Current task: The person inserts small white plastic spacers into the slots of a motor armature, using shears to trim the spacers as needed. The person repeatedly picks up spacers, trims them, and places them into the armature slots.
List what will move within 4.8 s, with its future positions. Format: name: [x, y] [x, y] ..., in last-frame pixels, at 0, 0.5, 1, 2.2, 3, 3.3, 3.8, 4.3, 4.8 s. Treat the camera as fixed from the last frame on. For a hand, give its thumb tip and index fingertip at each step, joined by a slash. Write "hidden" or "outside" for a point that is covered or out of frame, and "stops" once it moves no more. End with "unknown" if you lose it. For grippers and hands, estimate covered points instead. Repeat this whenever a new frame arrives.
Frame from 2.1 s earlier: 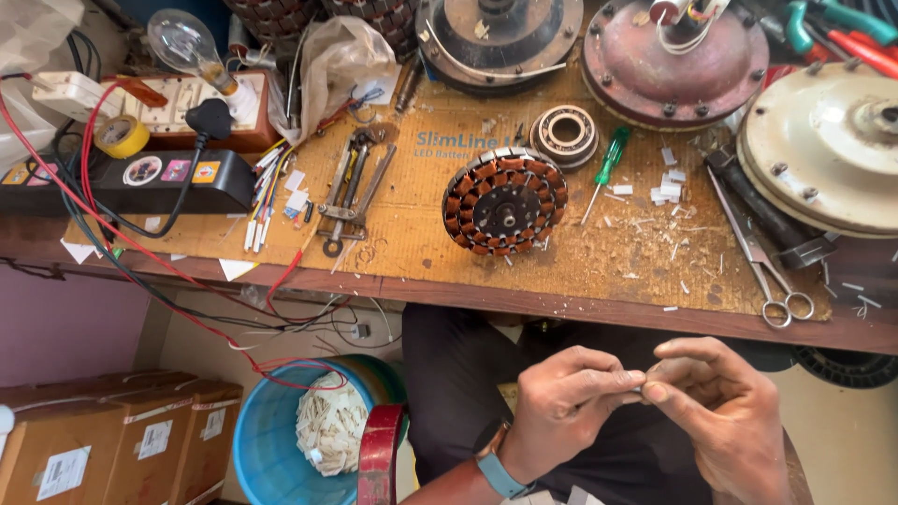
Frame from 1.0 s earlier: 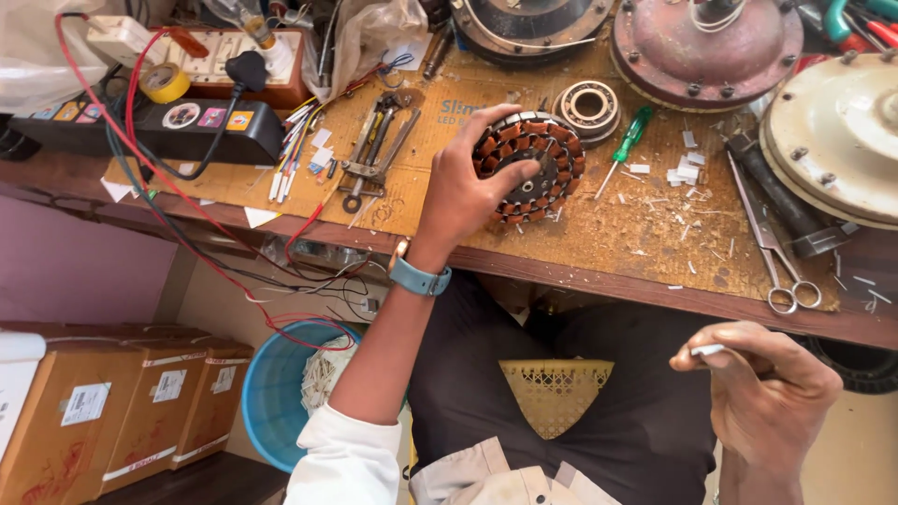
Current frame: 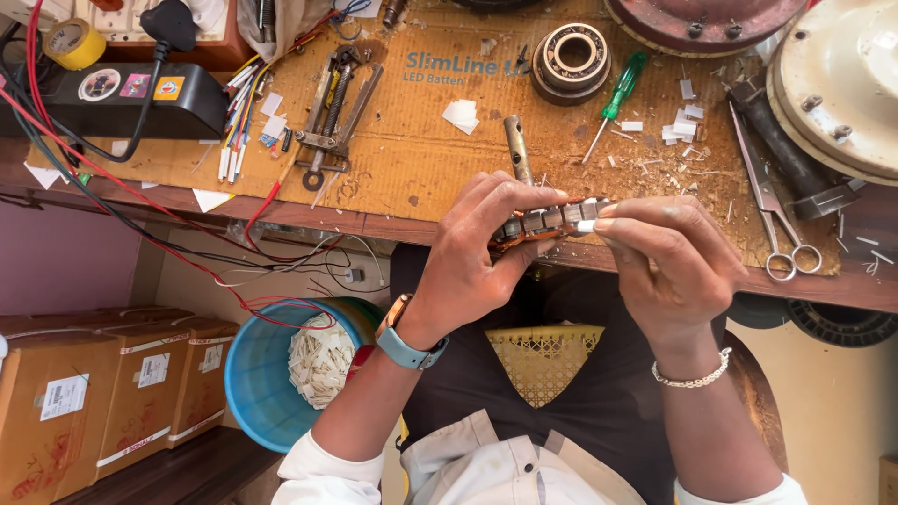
copper-wound motor armature: [547, 224] [549, 226] [549, 226] [551, 256] [569, 264] [571, 269] [579, 265] [544, 190] [534, 187]
small white plastic spacer: [588, 226] [576, 233] [571, 240] [574, 272] [586, 282] [586, 288] hidden hidden hidden
small white plastic spacer: hidden hidden hidden hidden hidden hidden hidden [648, 128] [680, 205]
left hand: [542, 245]/[556, 197] [551, 248]/[566, 195] [557, 245]/[563, 198] [561, 278]/[567, 218] [593, 289]/[572, 237] [596, 293]/[570, 246] [607, 276]/[576, 240] [553, 180]/[534, 124] [592, 233]/[591, 217]
right hand: [596, 223]/[611, 223] [590, 229]/[599, 222] [587, 238]/[593, 223] [574, 264]/[589, 243] [590, 285]/[604, 239] [594, 288]/[602, 248] [611, 280]/[625, 237] [655, 132]/[662, 118] [696, 214]/[701, 192]

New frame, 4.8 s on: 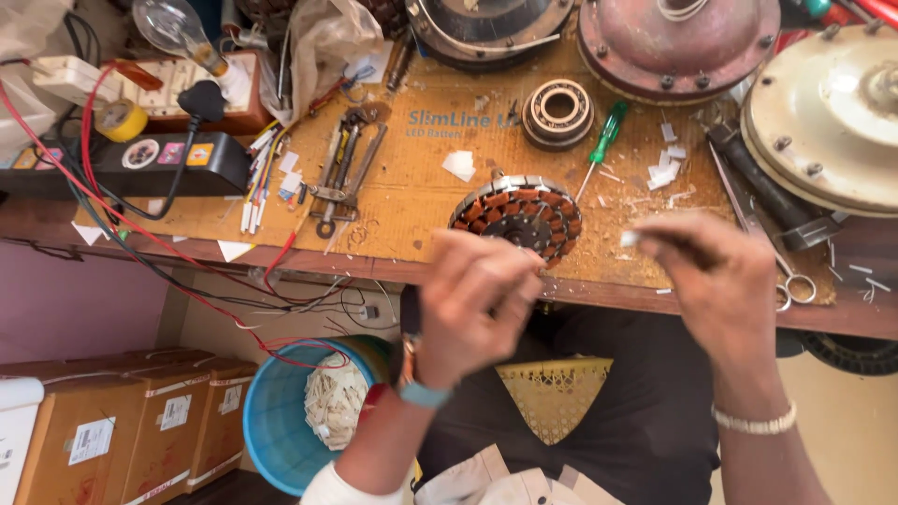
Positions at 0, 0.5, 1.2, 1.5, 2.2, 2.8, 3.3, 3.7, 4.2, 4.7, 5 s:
steel shears: [751, 231] [751, 231] [751, 231] [751, 231] [757, 287] [619, 396] [609, 402] [610, 403] [609, 406] [612, 410] [619, 412]
small white plastic spacer: [629, 238] [594, 322] [613, 342] [625, 342] [597, 322] [594, 325] [588, 320] [585, 318] [590, 323] [595, 328] [596, 328]
left hand: [541, 271]/[534, 258] [585, 332]/[584, 313] [602, 341]/[608, 335] [613, 350]/[616, 338] [585, 317]/[589, 316] [584, 323]/[590, 322] [580, 318]/[585, 318] [577, 316]/[582, 316] [582, 317]/[586, 318] [589, 324]/[593, 326] [588, 321]/[593, 321]
right hand: [644, 245]/[644, 226] [606, 329]/[607, 315] [616, 332]/[621, 328] [630, 347]/[651, 348] [756, 354]/[805, 299] [598, 464]/[584, 413] [594, 472]/[584, 432] [600, 477]/[586, 441] [600, 482]/[594, 468] [601, 491]/[588, 464] [605, 497]/[602, 485]

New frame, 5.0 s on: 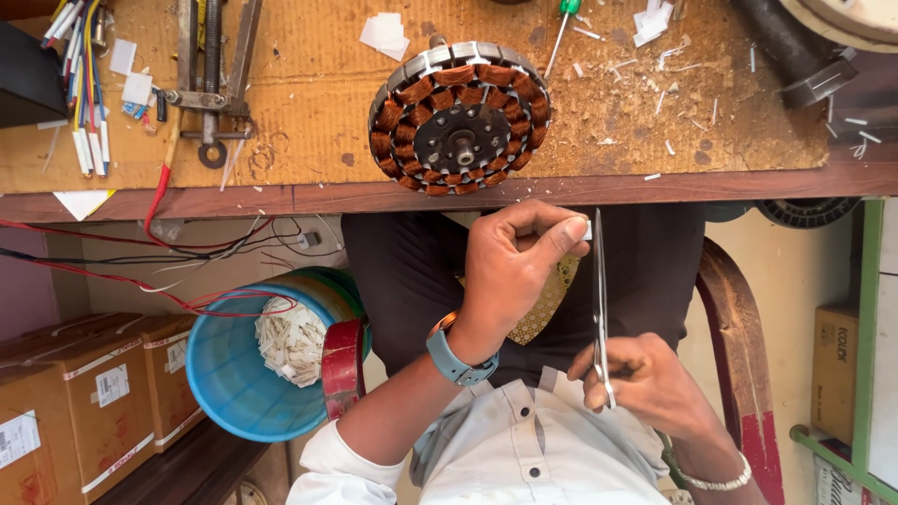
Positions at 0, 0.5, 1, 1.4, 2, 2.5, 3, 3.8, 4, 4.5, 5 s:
copper-wound motor armature: [459, 119] [459, 119] [459, 119] [459, 119] [459, 119] [459, 119] [459, 119] [521, 136] [518, 131] [527, 124] [527, 125]
steel shears: [600, 316] [783, 168] [780, 129] [774, 122] stops
small white plastic spacer: [586, 231] [609, 234] [606, 239] [615, 244] [649, 275] [614, 283] [737, 241] [609, 157] [570, 133] [570, 125] [558, 134]
left hand: [577, 225]/[581, 223] [598, 239]/[602, 229] [598, 248]/[605, 233] [614, 258]/[622, 225] [638, 287]/[645, 264] [615, 296]/[629, 260] [400, 127]/[330, 66] [530, 166]/[529, 90] [522, 166]/[528, 85] [526, 161]/[534, 75] [521, 164]/[539, 77]
right hand: [583, 397]/[577, 383] [782, 244]/[822, 209] [788, 185]/[802, 150] [631, 260]/[628, 235] [666, 269]/[679, 199] [618, 292]/[633, 265] [749, 247]/[751, 241] [615, 143]/[637, 137] [581, 120]/[595, 119] [578, 113]/[594, 107] [576, 119]/[585, 119]

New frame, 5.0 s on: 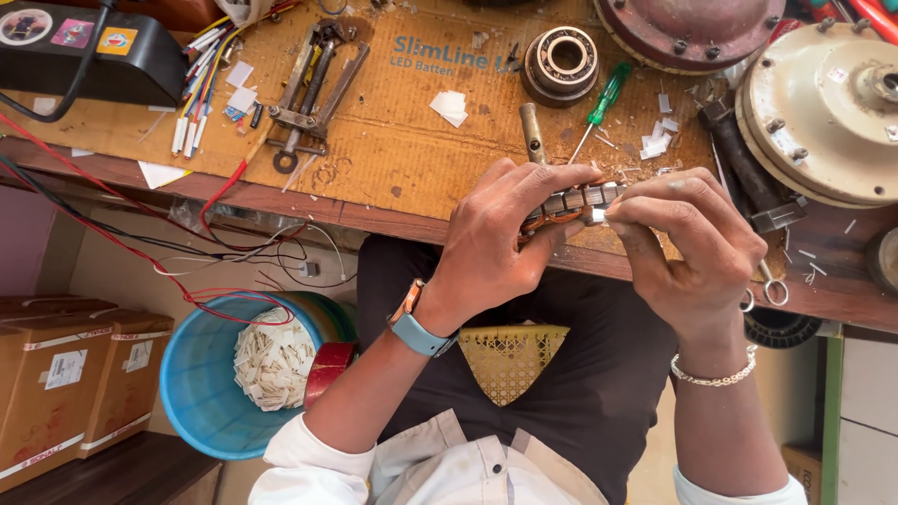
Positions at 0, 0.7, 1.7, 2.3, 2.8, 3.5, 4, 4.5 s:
copper-wound motor armature: [567, 206] [566, 212] [574, 209] [574, 257] [580, 255] [575, 242] [572, 210] [533, 184]
small white plastic spacer: [598, 215] [598, 219] [589, 224] [611, 272] [606, 273] hidden hidden hidden
left hand: [561, 233]/[594, 170] [582, 231]/[589, 181] [576, 231]/[592, 176] [606, 289]/[599, 222] [604, 279]/[576, 238] [593, 271]/[569, 228] [577, 222]/[566, 165] [518, 181]/[494, 132]
right hand: [612, 207]/[622, 207] [610, 222]/[626, 206] [602, 226]/[594, 215] [608, 278]/[621, 227] [609, 280]/[621, 223] [667, 216]/[675, 185] [680, 171]/[677, 154] [671, 152]/[679, 141]

